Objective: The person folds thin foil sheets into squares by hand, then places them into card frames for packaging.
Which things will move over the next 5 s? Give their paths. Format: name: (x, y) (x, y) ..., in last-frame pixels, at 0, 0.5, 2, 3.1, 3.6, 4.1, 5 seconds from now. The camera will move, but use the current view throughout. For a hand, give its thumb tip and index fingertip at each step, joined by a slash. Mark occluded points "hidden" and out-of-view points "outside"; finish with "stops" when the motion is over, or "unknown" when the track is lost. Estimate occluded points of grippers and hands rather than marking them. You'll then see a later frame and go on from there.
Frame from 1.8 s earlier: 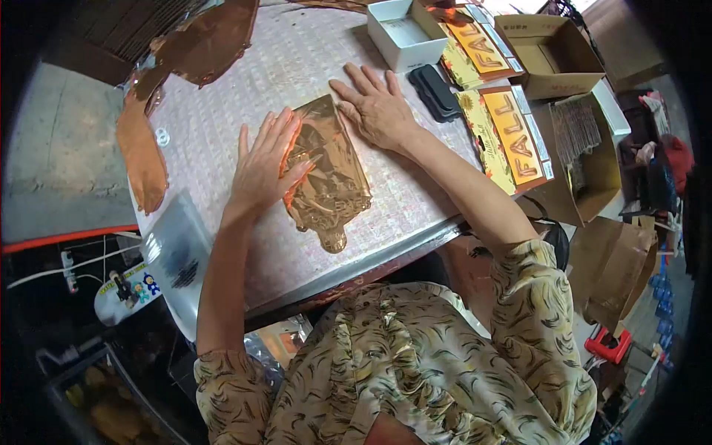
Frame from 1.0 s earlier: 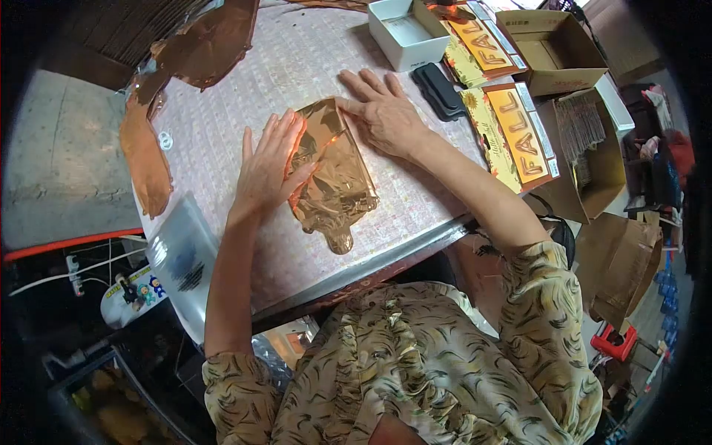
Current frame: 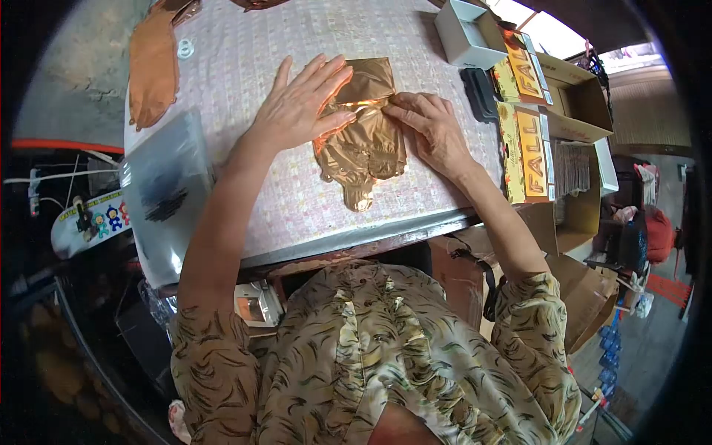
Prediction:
copper foil sheet: (360, 128) (355, 127) (358, 129) (357, 95) (350, 94) stops
left hand: (349, 117)/(347, 68) (293, 131)/(304, 103) (318, 149)/(348, 131) (332, 129)/(324, 125) (319, 134)/(312, 129) (321, 124)/(312, 132) (322, 122)/(310, 132)
right hand: (411, 123)/(386, 105) (411, 120)/(389, 111) (413, 121)/(395, 114) (399, 123)/(404, 118) (398, 121)/(399, 112) (394, 117)/(401, 117) (391, 114)/(400, 117)

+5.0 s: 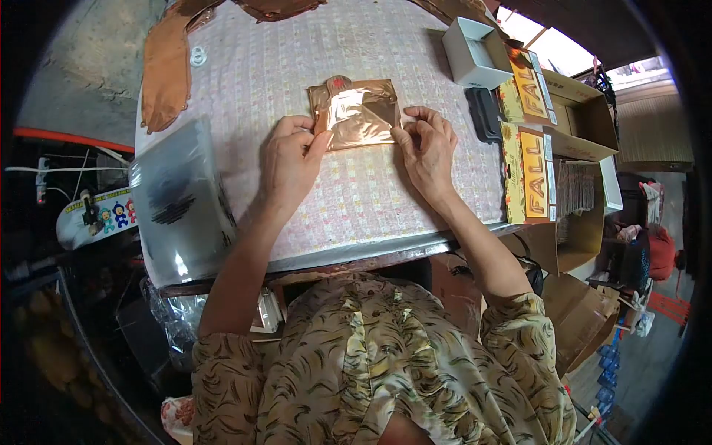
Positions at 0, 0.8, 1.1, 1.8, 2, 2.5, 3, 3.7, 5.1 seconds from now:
left hand: (327, 138)/(316, 148) (327, 142)/(313, 153) (327, 142)/(312, 154) (339, 141)/(334, 100) (337, 140)/(328, 99) (333, 135)/(323, 92) (347, 115)/(321, 91) (359, 115)/(357, 106) (346, 136)/(337, 96)
right hand: (395, 133)/(404, 136) (398, 137)/(406, 138) (359, 164)/(380, 109) (352, 159)/(369, 106) (353, 158)/(372, 105) (355, 154)/(383, 104) (355, 156)/(386, 107) (355, 155)/(387, 107) (354, 157)/(375, 109)

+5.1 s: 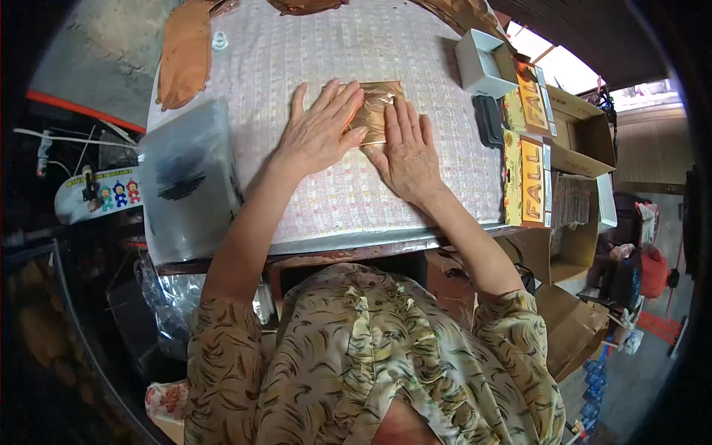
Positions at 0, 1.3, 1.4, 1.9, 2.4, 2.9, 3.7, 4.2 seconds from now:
copper foil sheet: (370, 113) (369, 114) (369, 129) (386, 179) (399, 187) (427, 201) (551, 258) (550, 255)
left hand: (360, 129)/(355, 91) (349, 136)/(354, 126) (350, 145)/(356, 133) (352, 163)/(364, 155) (383, 182)/(391, 174) (413, 180)/(420, 171) (529, 133)/(531, 110) (524, 132)/(523, 131)
right hand: (366, 149)/(389, 106) (370, 142)/(377, 117) (375, 154)/(377, 136) (424, 185)/(417, 210) (443, 152)/(438, 159) (461, 207)/(456, 204) (566, 271)/(559, 273) (564, 270)/(556, 270)

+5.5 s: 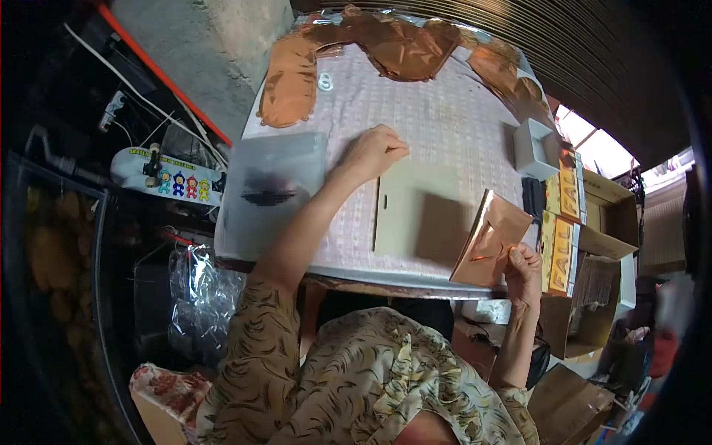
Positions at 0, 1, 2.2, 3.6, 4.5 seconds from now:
copper foil sheet: (489, 239) (505, 234) (417, 211) (418, 206) hidden
left hand: (400, 150)/(399, 147) (334, 84)/(332, 87) (374, 187)/(385, 161) (409, 235)/(413, 186) unknown
right hand: (513, 251)/(510, 256) (522, 246)/(520, 247) (443, 206)/(442, 211) unknown

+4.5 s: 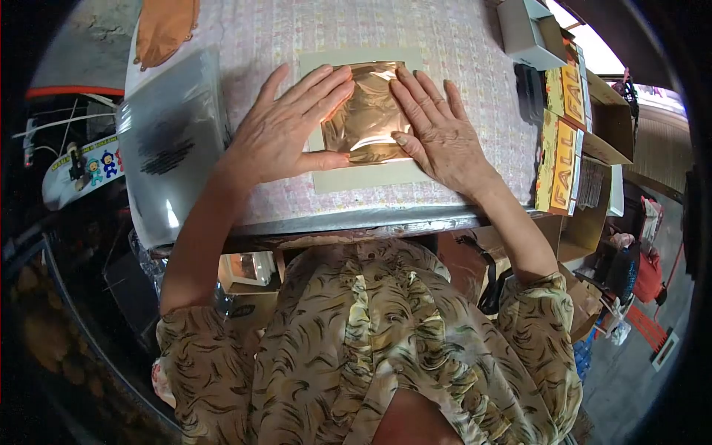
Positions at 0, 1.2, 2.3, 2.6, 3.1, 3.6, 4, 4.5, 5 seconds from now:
copper foil sheet: hidden (382, 113) (368, 106) (367, 107) (366, 108) (366, 106) (365, 108) stops
thin clear straw: hidden hidden (429, 15) (398, 36) (388, 43) (388, 46) hidden hidden hidden

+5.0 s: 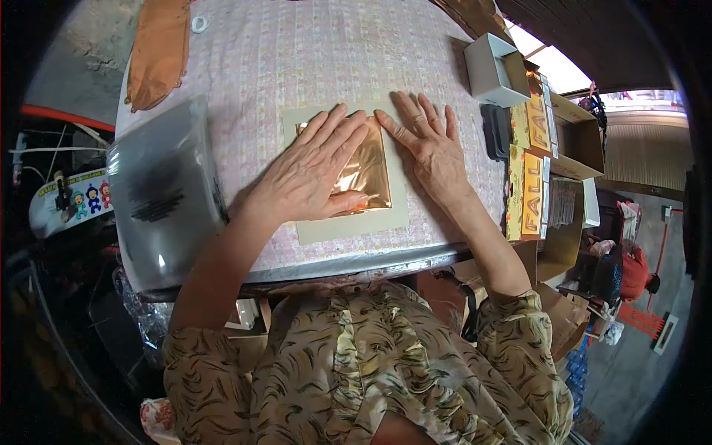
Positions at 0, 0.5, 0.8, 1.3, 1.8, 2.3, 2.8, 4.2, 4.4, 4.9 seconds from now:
copper foil sheet: (347, 166) (346, 169) (347, 171) (348, 172) (349, 171) (351, 170) (428, 170) (500, 215) (501, 217) (501, 224)
FALL printed card with plain back: (346, 170) (346, 170) (346, 170) (346, 170) (350, 168) (349, 170) (406, 191) (495, 216) stops
left hand: (363, 195)/(360, 123) (360, 194)/(361, 125) (359, 216)/(361, 124) (359, 225)/(360, 124) unknown
right hand: (405, 142)/(378, 113) (365, 157)/(373, 116) (367, 156)/(374, 118) (408, 155)/(408, 142) (400, 146)/(408, 148) (383, 163)/(384, 166) (446, 197)/(435, 186) (514, 239)/(511, 230) (514, 241)/(510, 233) (513, 248)/(509, 242)

